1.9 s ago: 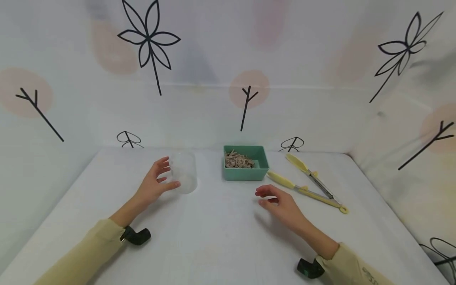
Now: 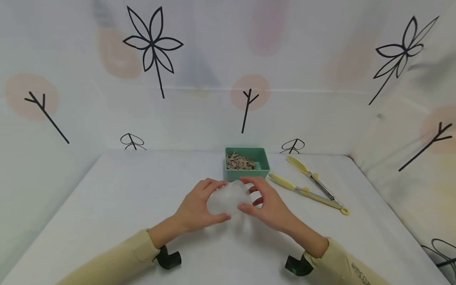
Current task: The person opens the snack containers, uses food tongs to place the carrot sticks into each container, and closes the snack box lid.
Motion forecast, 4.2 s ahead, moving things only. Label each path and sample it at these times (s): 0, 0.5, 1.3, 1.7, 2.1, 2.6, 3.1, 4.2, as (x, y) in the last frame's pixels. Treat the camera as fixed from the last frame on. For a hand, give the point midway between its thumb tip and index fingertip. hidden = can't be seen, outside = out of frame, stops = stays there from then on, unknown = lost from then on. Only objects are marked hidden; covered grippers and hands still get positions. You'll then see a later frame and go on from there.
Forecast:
clear round lid: (239, 196) (241, 200) (239, 205) (240, 201) stops
right hand: (245, 192) (244, 195) (241, 203) (243, 197) (243, 201) (245, 196) stops

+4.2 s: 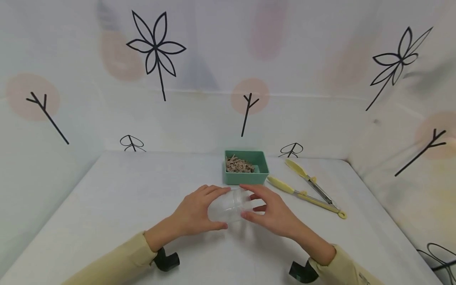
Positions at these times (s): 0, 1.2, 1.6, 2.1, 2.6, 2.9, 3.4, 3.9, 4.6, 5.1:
clear plastic jar: (223, 207) (214, 202) (213, 201) (214, 203) (214, 202) (214, 202) (212, 199) (208, 194) stops
clear round lid: (243, 203) (279, 211) (290, 212) (294, 215) stops
left hand: (235, 209) (222, 198) (220, 200) (219, 199) (221, 195) (222, 195) (220, 191) (217, 186) stops
right hand: (246, 199) (282, 206) (293, 211) (296, 214) (305, 198) (314, 186) (318, 178) (313, 182) (314, 190) (317, 188)

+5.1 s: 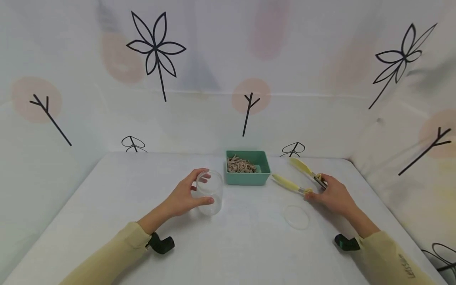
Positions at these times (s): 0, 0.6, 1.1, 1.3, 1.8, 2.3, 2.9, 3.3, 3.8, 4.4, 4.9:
clear plastic jar: (209, 192) (210, 192) (209, 190) (209, 189) (210, 188) (208, 185) (209, 183) (211, 179) (213, 178) stops
yellow food tongs: (312, 184) (315, 173) (297, 165) (288, 163) (276, 162) (272, 163) (279, 160) (280, 161) (282, 155) (275, 149) (258, 157)
bunch of brownish sticks: hidden hidden hidden hidden hidden hidden (242, 164) (243, 163) (240, 156) (229, 153) (212, 164)
left hand: (217, 185) (218, 184) (217, 180) (218, 178) (218, 177) (215, 175) (217, 173) (219, 170) (222, 169) stops
right hand: (319, 188) (321, 177) (303, 169) (294, 165) (282, 162) (278, 165) (286, 161) (288, 162) (289, 158) (282, 152) (266, 158)

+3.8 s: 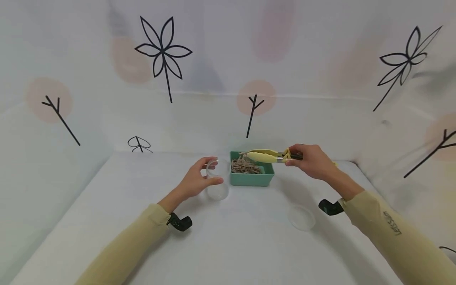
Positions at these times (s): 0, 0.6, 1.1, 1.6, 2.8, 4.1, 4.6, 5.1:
yellow food tongs: (286, 156) (279, 150) (262, 158) (261, 161) (280, 164) (274, 163) (285, 159) (285, 162)
bunch of brownish sticks: (244, 157) (234, 154) (216, 164) (216, 166) (219, 192) stops
right hand: (293, 159) (286, 154) (270, 160) (268, 163) (287, 165) (281, 163) (292, 161) (292, 164)

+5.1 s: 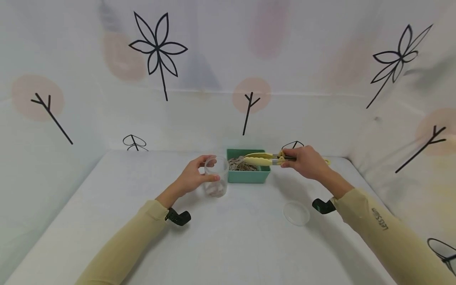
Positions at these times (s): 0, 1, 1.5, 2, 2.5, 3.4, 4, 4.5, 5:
yellow food tongs: (281, 159) (281, 157) (280, 158) (281, 154) (267, 157) (261, 157) (272, 151) (275, 158) (269, 161)
bunch of brownish sticks: (240, 161) (242, 157) (239, 159) (240, 154) (220, 162) hidden hidden hidden hidden
right hand: (288, 161) (290, 158) (288, 159) (289, 155) (275, 156) (269, 157) (279, 151) (282, 158) (276, 158)

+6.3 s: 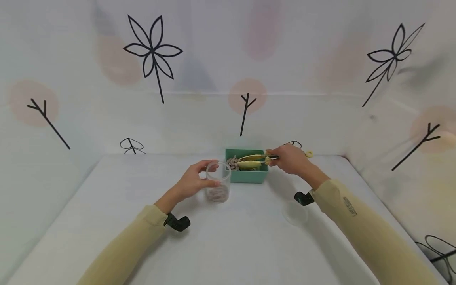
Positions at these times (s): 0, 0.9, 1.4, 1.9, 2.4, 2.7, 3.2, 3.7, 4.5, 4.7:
yellow food tongs: (268, 159) (273, 154) (274, 148) (257, 148) (253, 160) (254, 162) (254, 161) (265, 154) (265, 159) (262, 160)
bunch of brownish sticks: hidden (240, 157) (240, 152) (219, 153) (217, 167) (217, 169) hidden hidden hidden hidden
right hand: (275, 159) (281, 153) (281, 148) (265, 148) (261, 159) (262, 161) (261, 159) (271, 152) (271, 158) (268, 158)

